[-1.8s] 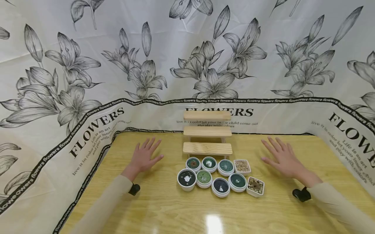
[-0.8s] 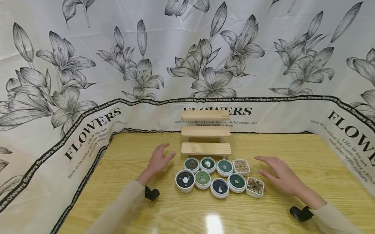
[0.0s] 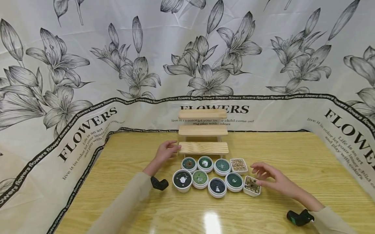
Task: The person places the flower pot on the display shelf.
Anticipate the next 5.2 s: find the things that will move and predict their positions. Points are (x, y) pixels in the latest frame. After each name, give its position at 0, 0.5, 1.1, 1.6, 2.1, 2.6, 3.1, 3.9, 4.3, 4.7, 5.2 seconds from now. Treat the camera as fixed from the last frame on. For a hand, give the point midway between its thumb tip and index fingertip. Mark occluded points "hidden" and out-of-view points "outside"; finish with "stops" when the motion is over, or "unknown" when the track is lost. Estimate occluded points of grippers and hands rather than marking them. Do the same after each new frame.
square white pot with dark pebbles: (253, 186) (252, 184) (253, 184) (253, 184) (255, 186) (255, 185) (255, 183) (256, 180) (255, 171) (248, 165) (238, 159)
right hand: (258, 172) (254, 178) (253, 180) (255, 183) (258, 185) (258, 185) (258, 182) (259, 179) (257, 170) (251, 165) (242, 158)

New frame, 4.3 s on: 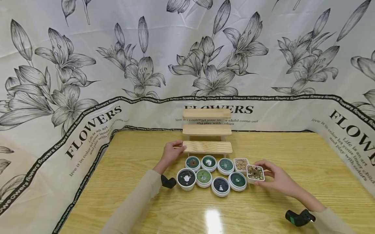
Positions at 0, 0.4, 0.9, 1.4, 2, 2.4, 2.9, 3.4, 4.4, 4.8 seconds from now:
square white pot with dark pebbles: (255, 174) (249, 168) (239, 161) (226, 154) (218, 138) (212, 131) (206, 125) (200, 118) (193, 110) (193, 109)
right hand: (258, 173) (252, 168) (243, 161) (230, 153) (222, 137) (218, 130) (211, 125) (206, 118) (200, 108) (200, 107)

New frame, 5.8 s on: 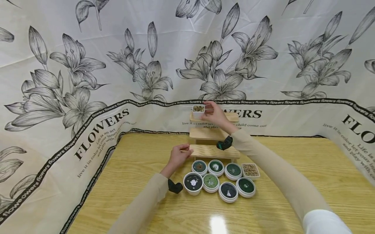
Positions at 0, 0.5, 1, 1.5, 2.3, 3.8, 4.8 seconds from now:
square white pot with light pebbles: (250, 171) (250, 171) (250, 171) (250, 171) (250, 171) (251, 171) (260, 170)
right hand: (208, 110) (213, 116) (218, 127) (228, 139) (254, 157) (257, 171) (266, 169)

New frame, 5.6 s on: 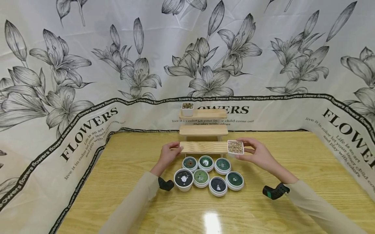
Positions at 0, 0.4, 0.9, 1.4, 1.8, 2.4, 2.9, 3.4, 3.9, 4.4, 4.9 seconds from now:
square white pot with light pebbles: (236, 148) (224, 145) (214, 137) (211, 126) (206, 115) (205, 110) stops
right hand: (241, 147) (231, 144) (221, 135) (217, 124) (214, 114) (212, 108) (211, 106) (213, 106) (214, 110) (216, 111) (225, 124)

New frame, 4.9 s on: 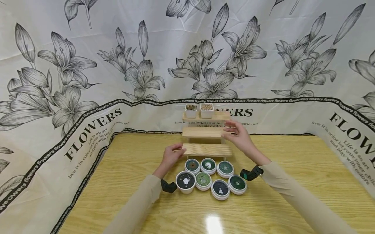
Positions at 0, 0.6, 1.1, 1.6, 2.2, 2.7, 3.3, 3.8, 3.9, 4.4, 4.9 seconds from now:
round white pot with dark green filling: (237, 185) (237, 185) (237, 185) (237, 185) (237, 184) (238, 184) (240, 186) (246, 179) (247, 177) (244, 165) (240, 145)
right hand: (228, 127) (240, 153) (241, 172) (244, 178) (242, 181) (241, 183) (244, 184) (249, 177) (250, 175) (247, 163) (245, 144)

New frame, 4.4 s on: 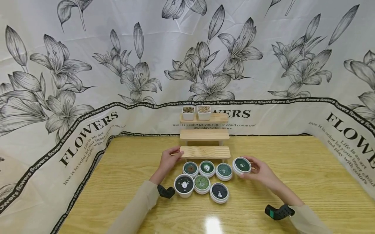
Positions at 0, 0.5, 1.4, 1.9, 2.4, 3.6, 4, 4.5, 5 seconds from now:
round white pot with dark green filling: (242, 166) (238, 147) (233, 124) (229, 118) (225, 115) (221, 113) stops
right hand: (246, 165) (243, 145) (237, 122) (234, 116) (231, 114) (229, 112) (231, 113) (233, 123) (230, 140)

